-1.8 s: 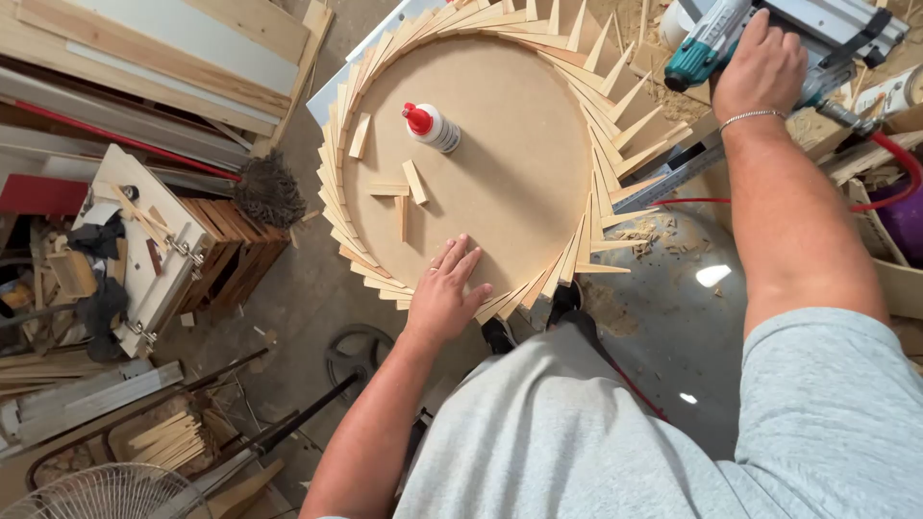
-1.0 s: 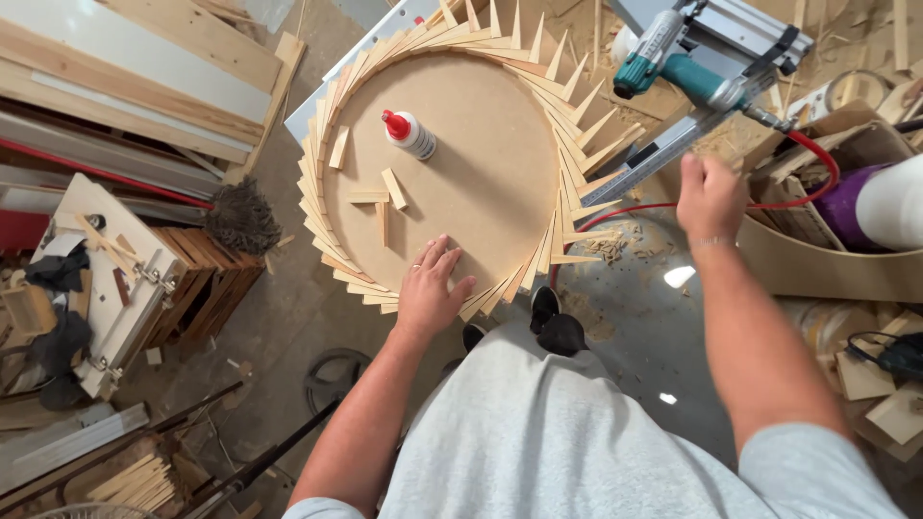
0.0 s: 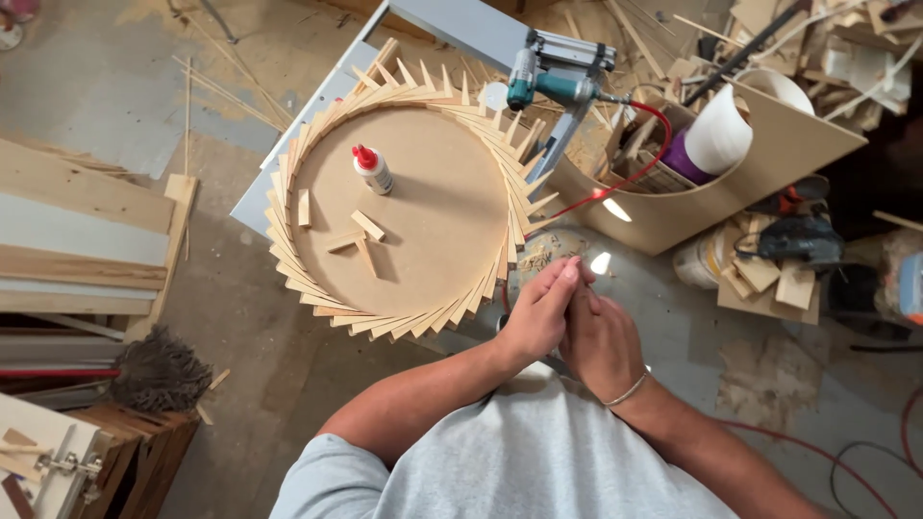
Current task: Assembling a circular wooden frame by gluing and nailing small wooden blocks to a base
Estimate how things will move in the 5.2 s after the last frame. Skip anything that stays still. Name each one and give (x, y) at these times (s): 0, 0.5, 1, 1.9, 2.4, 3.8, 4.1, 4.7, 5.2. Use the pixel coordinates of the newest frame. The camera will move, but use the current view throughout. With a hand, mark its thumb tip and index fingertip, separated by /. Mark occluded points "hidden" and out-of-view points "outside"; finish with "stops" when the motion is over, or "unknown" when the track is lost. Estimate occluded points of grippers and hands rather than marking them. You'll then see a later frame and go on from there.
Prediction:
small wooden wedge: (368, 225) (368, 225) (368, 225) (368, 225) (368, 225) (368, 225) (368, 225) (368, 225) (419, 231)
left hand: (574, 266)/(597, 278) (594, 303)/(601, 302) (493, 341)/(470, 370) (343, 309)/(330, 312) (380, 316)/(366, 333) outside outside (397, 338)/(388, 373) (398, 231)/(394, 222)
right hand: (560, 314)/(570, 274) (562, 351)/(572, 330) (625, 360)/(631, 386) (539, 257)/(513, 265) (549, 220)/(526, 223) unknown

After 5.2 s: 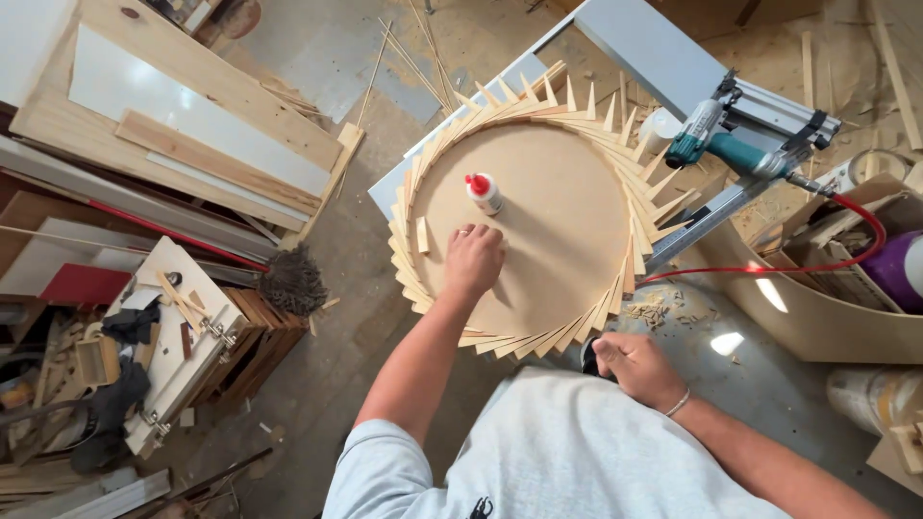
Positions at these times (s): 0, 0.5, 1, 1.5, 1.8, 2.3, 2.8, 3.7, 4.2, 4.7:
small wooden wedge: (515, 266) (566, 283) (624, 327) (664, 293) (674, 272) (658, 260) (654, 258) (665, 250) (661, 251) (656, 253)
left hand: (497, 253)/(498, 242) (557, 282)/(553, 265) (603, 316)/(603, 326) (643, 306)/(642, 290) (638, 275)/(629, 263) (638, 246)/(624, 243) (643, 243)/(626, 252) (654, 249)/(625, 252) stops
right hand: (595, 338)/(603, 371) (586, 314)/(582, 292) (634, 330)/(631, 324) (671, 298)/(662, 290) (676, 270)/(671, 267) (660, 257)/(661, 257) (656, 254)/(658, 255) (663, 250)/(656, 253) (646, 253)/(640, 263) (665, 255)/(643, 264)

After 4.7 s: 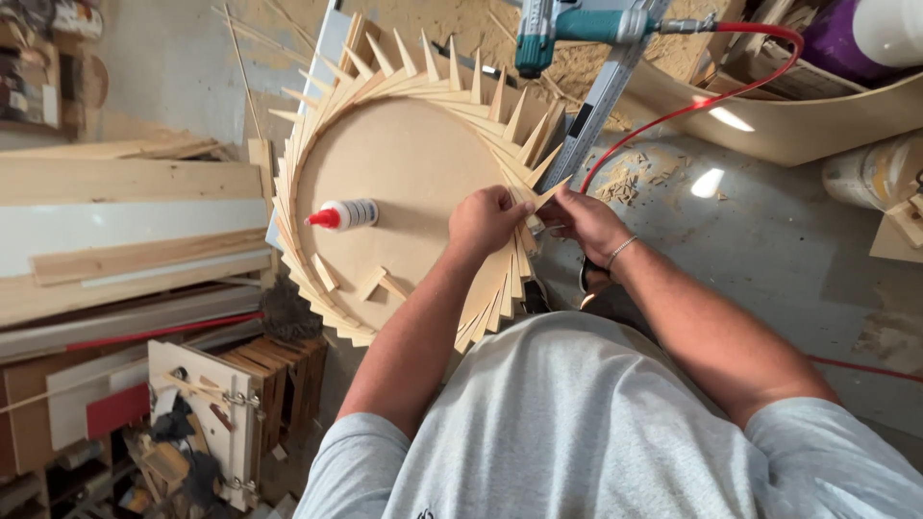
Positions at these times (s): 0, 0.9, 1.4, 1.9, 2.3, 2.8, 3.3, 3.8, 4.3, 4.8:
teal and silver pneumatic nail gun: (573, 24) (570, 23) (590, 13) (648, 266) (596, 279) (591, 278) (596, 276) (667, 146) (588, 7) (556, 16)
left hand: (529, 206)/(508, 217) (536, 199)/(497, 217) (535, 201)/(495, 217) (535, 201)/(502, 218) (532, 201)/(500, 216) (531, 198)/(499, 214) (533, 205)/(505, 220) (526, 197)/(510, 212) (517, 188)/(510, 213) (515, 174)/(499, 208)
right hand: (559, 189)/(545, 203) (576, 41)/outside (598, 15)/outside (635, 256)/(642, 248) (577, 288)/(585, 266) (577, 267)/(583, 258) (575, 274)/(590, 265) (650, 194)/(699, 132) (601, 32)/outside (555, 58)/outside

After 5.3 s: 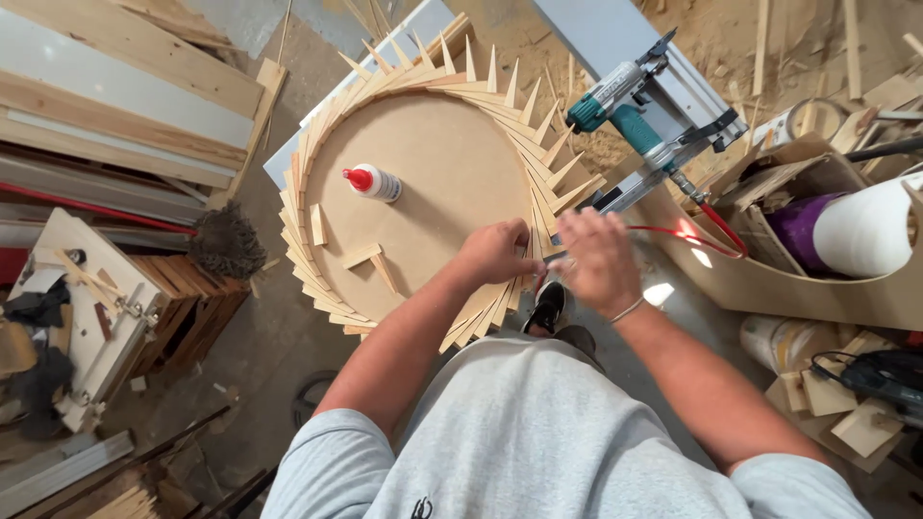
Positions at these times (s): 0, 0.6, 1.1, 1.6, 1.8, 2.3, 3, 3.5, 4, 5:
small wooden wedge: (385, 272) (385, 272) (385, 272) (397, 269) (401, 268) (382, 259) (409, 281) (460, 363) (478, 352) (554, 293)
left hand: (538, 267)/(522, 244) (411, 323)/(417, 318) (360, 334)/(362, 334) (367, 289)/(376, 270) (390, 279)/(388, 273) (361, 265)/(371, 258) (401, 304)/(397, 285) (444, 385)/(445, 359) (451, 364)/(451, 342) (533, 306)/(530, 291)
right hand: (546, 263)/(556, 220) (514, 289)/(522, 263) (495, 379)/(522, 407) (491, 393)/(505, 402) (495, 387)/(508, 393) (494, 379)/(507, 387) (503, 371)/(506, 380) (485, 359)/(483, 348) (511, 347)/(511, 347) (556, 292)/(552, 285)

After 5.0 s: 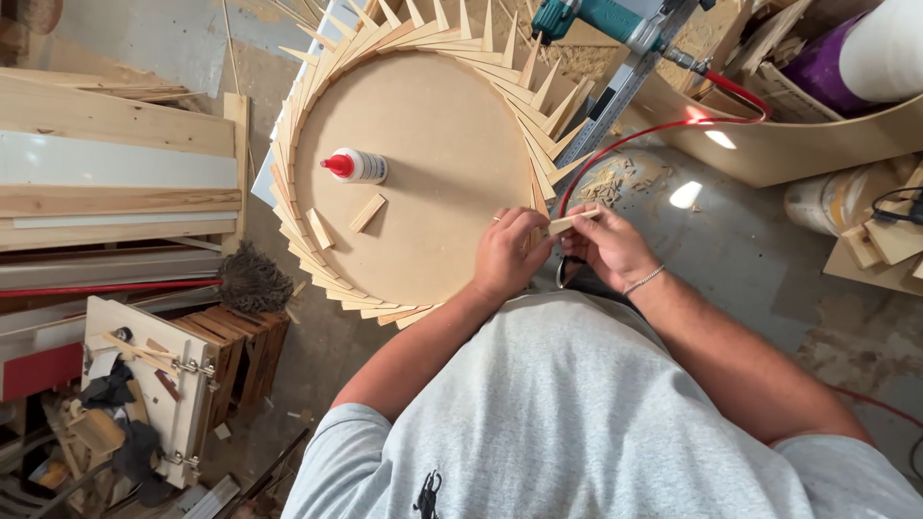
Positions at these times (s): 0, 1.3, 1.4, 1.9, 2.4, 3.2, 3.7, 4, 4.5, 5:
teal and silver pneumatic nail gun: (594, 14) (594, 14) (594, 14) (594, 14) (594, 14) (594, 14) (594, 14) (594, 14) outside (715, 207)
small wooden wedge: (573, 221) (566, 197) (566, 197) (567, 193) (571, 194) (559, 201) (575, 192) (570, 193) stops
left hand: (554, 240)/(547, 225) (529, 208)/(521, 189) (529, 208)/(522, 190) (542, 206)/(526, 197) (550, 205)/(522, 206) (546, 206)/(524, 206) (547, 204)/(523, 205) stops
right hand: (575, 219)/(569, 214) (572, 192)/(570, 190) (571, 191)/(569, 190) (571, 192)/(570, 189) (559, 200)/(554, 209) (554, 200)/(559, 214) (636, 133)/(641, 154) (585, 48)/outside (581, 17)/outside (684, 212)/(713, 175)

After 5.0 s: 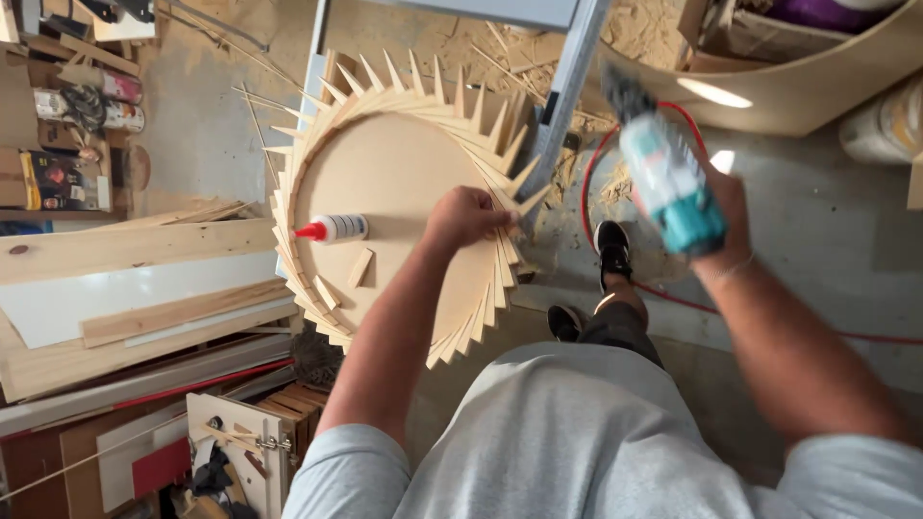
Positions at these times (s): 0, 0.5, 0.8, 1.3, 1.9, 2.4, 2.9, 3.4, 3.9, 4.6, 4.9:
teal and silver pneumatic nail gun: (666, 173) (602, 319) (591, 309) (590, 304) (608, 301) (643, 98) outside (495, 11) (509, 16) stops
small wooden wedge: (529, 203) (523, 201) (522, 200) (524, 200) (525, 202) (535, 204) (550, 205) (547, 179) stops
small wooden wedge: (361, 267) (361, 267) (361, 267) (361, 267) (361, 267) (361, 267) (361, 267) (361, 267) (361, 267) (391, 270) (450, 320)
left hand: (513, 219)/(485, 226) (514, 223)/(489, 231) (514, 223)/(488, 230) (514, 225)/(490, 231) (512, 226)/(491, 235) (527, 223)/(493, 233) (514, 206)/(500, 224) (511, 206)/(495, 223) (451, 218)/(448, 231) (392, 290)/(391, 284) (432, 335)/(438, 325)
right hand: (642, 188)/(659, 142) (576, 297)/(576, 278) (566, 295)/(565, 273) (566, 287)/(568, 259) (583, 288)/(591, 285) (627, 142)/(670, 68) outside (523, 42)/outside (597, 76)/(606, 81) (557, 288)/(566, 318) (481, 327)/(485, 330)

